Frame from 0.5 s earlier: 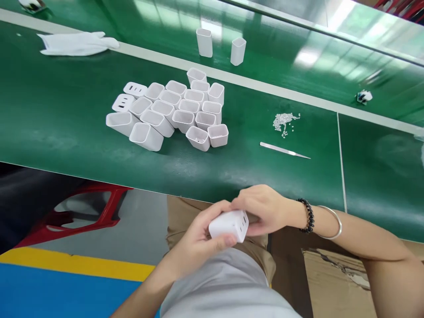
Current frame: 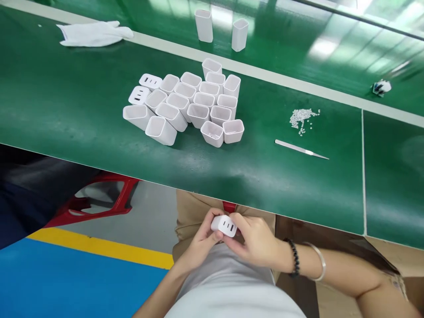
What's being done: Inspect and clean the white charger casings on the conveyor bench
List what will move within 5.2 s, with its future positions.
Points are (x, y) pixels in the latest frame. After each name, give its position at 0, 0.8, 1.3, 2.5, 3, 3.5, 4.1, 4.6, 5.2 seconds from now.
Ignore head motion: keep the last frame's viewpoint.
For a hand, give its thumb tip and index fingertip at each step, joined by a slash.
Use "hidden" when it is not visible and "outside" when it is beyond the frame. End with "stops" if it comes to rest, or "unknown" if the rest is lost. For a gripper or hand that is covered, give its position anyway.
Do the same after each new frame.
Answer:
white charger casing: (224, 226) (232, 214) (236, 215) (232, 255) (228, 260) (240, 209) (302, 49) (274, 29) (262, 1)
white charger casing: (233, 131) (233, 131) (233, 131) (233, 131) (233, 131) (233, 131) (233, 131) (233, 131) (236, 144)
left hand: (219, 230)/(223, 220) (230, 204)/(230, 209) (234, 210)/(232, 210) unknown
right hand: (224, 236)/(228, 230) (224, 221)/(233, 202) (221, 221)/(231, 211) (214, 263)/(237, 236) (213, 269)/(231, 249) (229, 210)/(242, 199) (277, 83)/(283, 71) (272, 40)/(297, 4) (230, 154)/(236, 144)

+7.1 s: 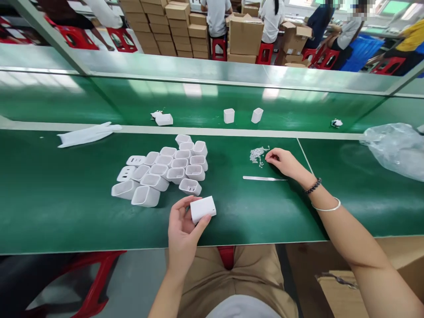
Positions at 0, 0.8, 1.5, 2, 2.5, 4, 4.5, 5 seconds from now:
white charger casing: (203, 209) (210, 215) (212, 219) (211, 221) (216, 229) (218, 210) stops
left hand: (208, 213)/(193, 200) (216, 220)/(205, 211) (220, 221)/(206, 217) (220, 226)/(205, 220) (224, 235)/(210, 231) (224, 213)/(223, 200) (226, 220)/(223, 206) (226, 220)/(221, 206)
right hand: (268, 159)/(267, 161) (262, 161)/(263, 165) (226, 209)/(225, 216) (224, 216)/(226, 219) (225, 231)/(233, 226) (229, 215)/(235, 216) (226, 220)/(235, 221) (226, 218)/(234, 219)

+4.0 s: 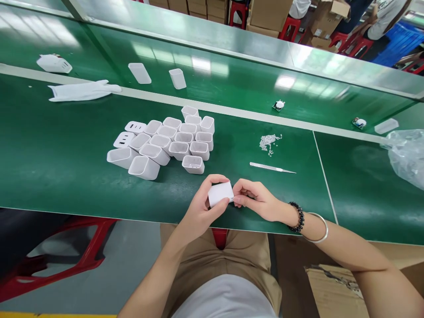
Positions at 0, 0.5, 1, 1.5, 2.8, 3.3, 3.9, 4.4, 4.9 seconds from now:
left hand: (228, 197)/(228, 184) (228, 204)/(227, 190) (228, 204)/(224, 189) (229, 202)/(225, 188) (227, 202)/(224, 189) stops
right hand: (233, 200)/(238, 202) (230, 205)/(237, 207) (229, 203)/(237, 205) (232, 203)/(237, 208) stops

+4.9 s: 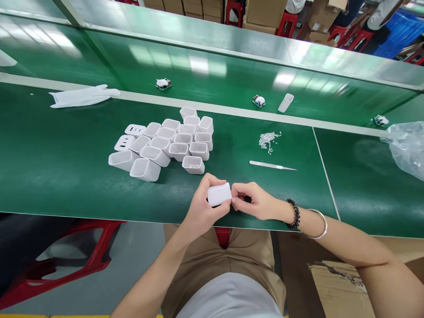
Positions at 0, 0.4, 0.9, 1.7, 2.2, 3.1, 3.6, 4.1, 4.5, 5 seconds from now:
white charger casing: (219, 194) (218, 197) (224, 191) (228, 195) (230, 195) (320, 102) (322, 102) (269, 84) stops
white charger casing: (193, 164) (193, 164) (193, 164) (193, 164) (193, 164) (193, 164) (193, 164) (201, 172) (209, 175) (202, 175)
left hand: (230, 201)/(222, 189) (230, 201)/(221, 190) (231, 202)/(219, 180) (231, 205)/(228, 186) (232, 205)/(228, 186) (226, 193)/(227, 190) (200, 179)/(178, 162) (201, 179)/(194, 178) (200, 180)/(204, 178) (188, 176)/(202, 175)
right hand: (232, 203)/(241, 206) (235, 208)/(236, 203) (229, 202)/(228, 185) (229, 204)/(224, 189) (231, 202)/(225, 186) (301, 115)/(308, 108) (301, 113)/(316, 102) (288, 133)/(288, 128) (276, 143)/(277, 142) (275, 143)/(278, 145)

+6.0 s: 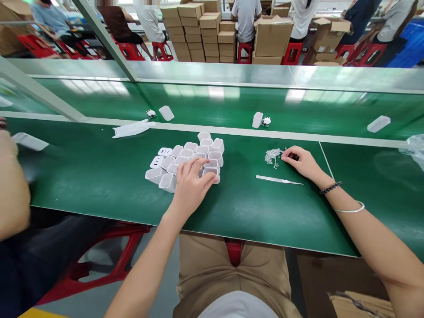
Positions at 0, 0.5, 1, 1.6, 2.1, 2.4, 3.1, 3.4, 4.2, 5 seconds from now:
white charger casing: (211, 174) (211, 174) (210, 170) (208, 163) (162, 198) (174, 210) (196, 215) (195, 219) (209, 218) (241, 163)
row of white charger casings: (215, 156) (217, 157) (218, 151) (220, 141) (207, 174) (217, 188) (231, 200) (234, 202) (237, 201) (241, 147)
left hand: (215, 177)/(215, 180) (224, 145)/(218, 151) unknown

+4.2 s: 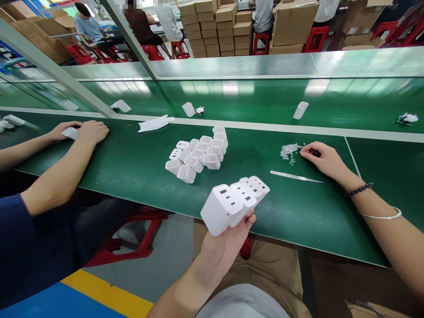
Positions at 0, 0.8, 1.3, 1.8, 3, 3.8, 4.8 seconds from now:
white charger casing: (221, 208) (254, 158) (253, 156) (249, 190) (248, 188) (249, 189) (247, 196)
row of white charger casings: (250, 193) (255, 141) stops
left hand: (232, 208)/(237, 192) (254, 155)/(252, 144) (256, 158)/(254, 156) (248, 188)/(238, 195) (252, 199)/(240, 186) (253, 201)/(240, 187) (256, 200)/(255, 187)
right hand: (301, 153)/(301, 155) (304, 150)/(303, 153) (301, 153)/(302, 155) (301, 151)/(302, 155) (258, 186)/(257, 191) (255, 187)/(257, 185) (255, 198)/(260, 194)

